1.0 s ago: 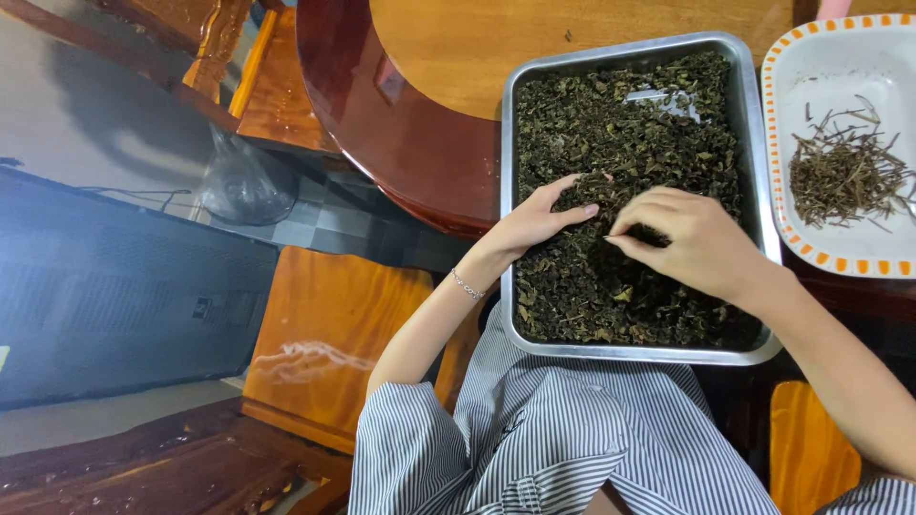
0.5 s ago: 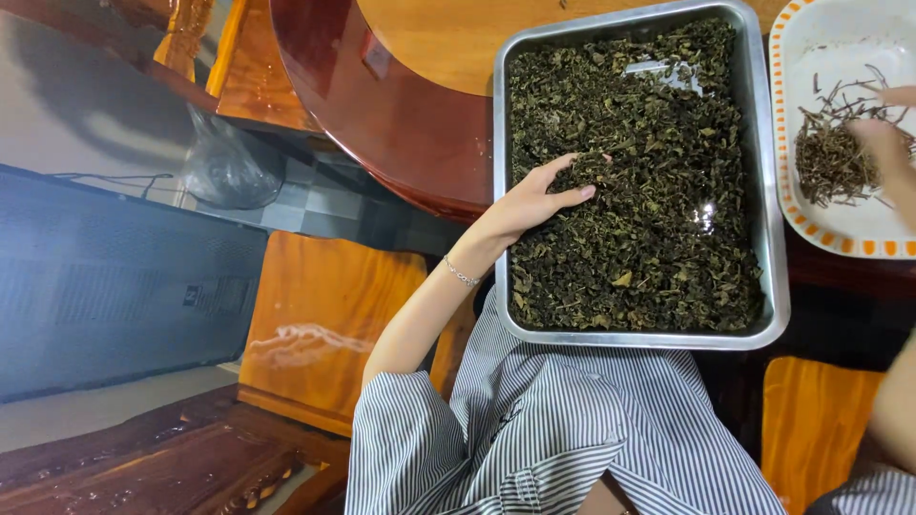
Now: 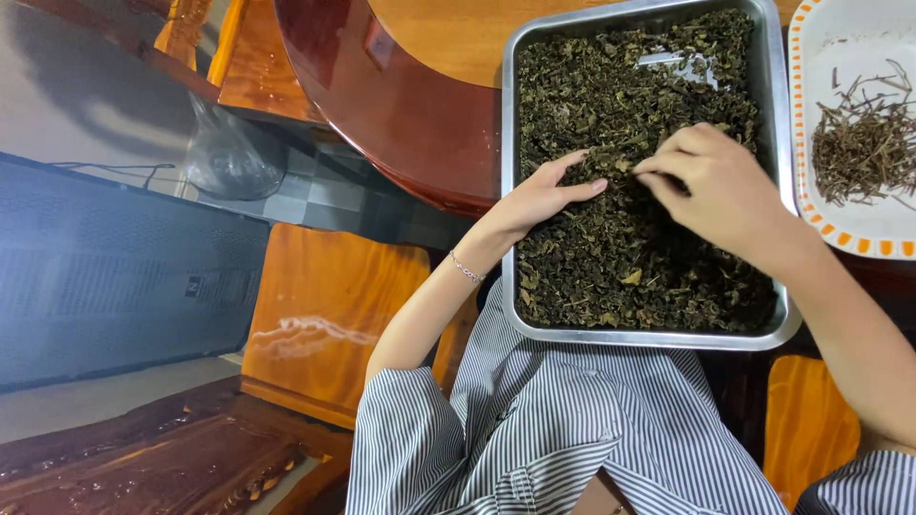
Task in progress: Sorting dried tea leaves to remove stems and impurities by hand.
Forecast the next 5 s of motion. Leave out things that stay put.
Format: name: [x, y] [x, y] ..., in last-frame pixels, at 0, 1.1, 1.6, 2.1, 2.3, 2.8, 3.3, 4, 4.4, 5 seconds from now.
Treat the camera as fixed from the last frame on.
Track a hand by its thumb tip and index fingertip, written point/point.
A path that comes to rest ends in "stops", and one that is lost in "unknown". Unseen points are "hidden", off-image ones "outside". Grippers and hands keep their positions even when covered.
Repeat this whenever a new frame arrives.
handful of dried tea leaves: [595, 167] [595, 169] [600, 174] [595, 177] [591, 175] [582, 176] [577, 172] [586, 173] stops
small brown tea stem: hidden [623, 180] [668, 166] hidden hidden hidden hidden hidden hidden hidden
small brown tea stem: hidden hidden hidden hidden hidden hidden hidden [609, 192] [627, 189] [737, 162]
left hand: [607, 183]/[616, 159] [604, 180]/[620, 157] [607, 182]/[619, 162] [610, 188]/[627, 163] [608, 186]/[624, 166] [600, 186]/[611, 181] [592, 168]/[560, 165] [598, 167]/[609, 169] [599, 167]/[607, 166] [597, 162]/[551, 165]
right hand: [643, 185]/[635, 169] [630, 187]/[625, 178] [689, 170]/[682, 169] [844, 130]/[845, 137] [899, 123]/[891, 114] [612, 206]/[600, 173] [601, 211]/[598, 201] [616, 199]/[607, 194] [633, 193]/[627, 191] [759, 171]/[755, 155]

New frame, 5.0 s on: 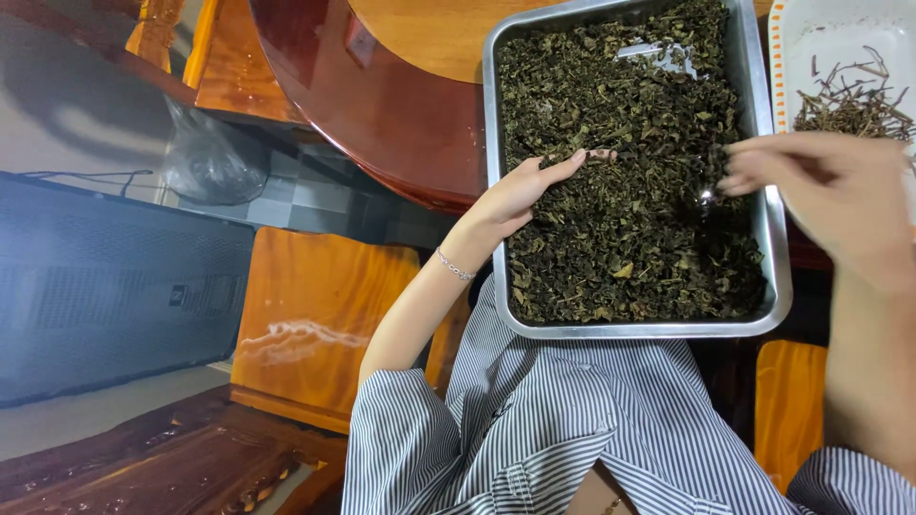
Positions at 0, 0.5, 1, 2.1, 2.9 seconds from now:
handful of dried tea leaves: [575, 163] [577, 161] [570, 171] [558, 188] [557, 190]
left hand: [586, 154]/[539, 159] [587, 154]/[539, 162] [571, 132]/[568, 141] [563, 119]/[596, 157] [550, 118]/[596, 162]
right hand: [746, 159]/[741, 143] [759, 150]/[767, 136] [593, 206]/[589, 196] [572, 188]/[571, 181] [572, 197]/[577, 190]

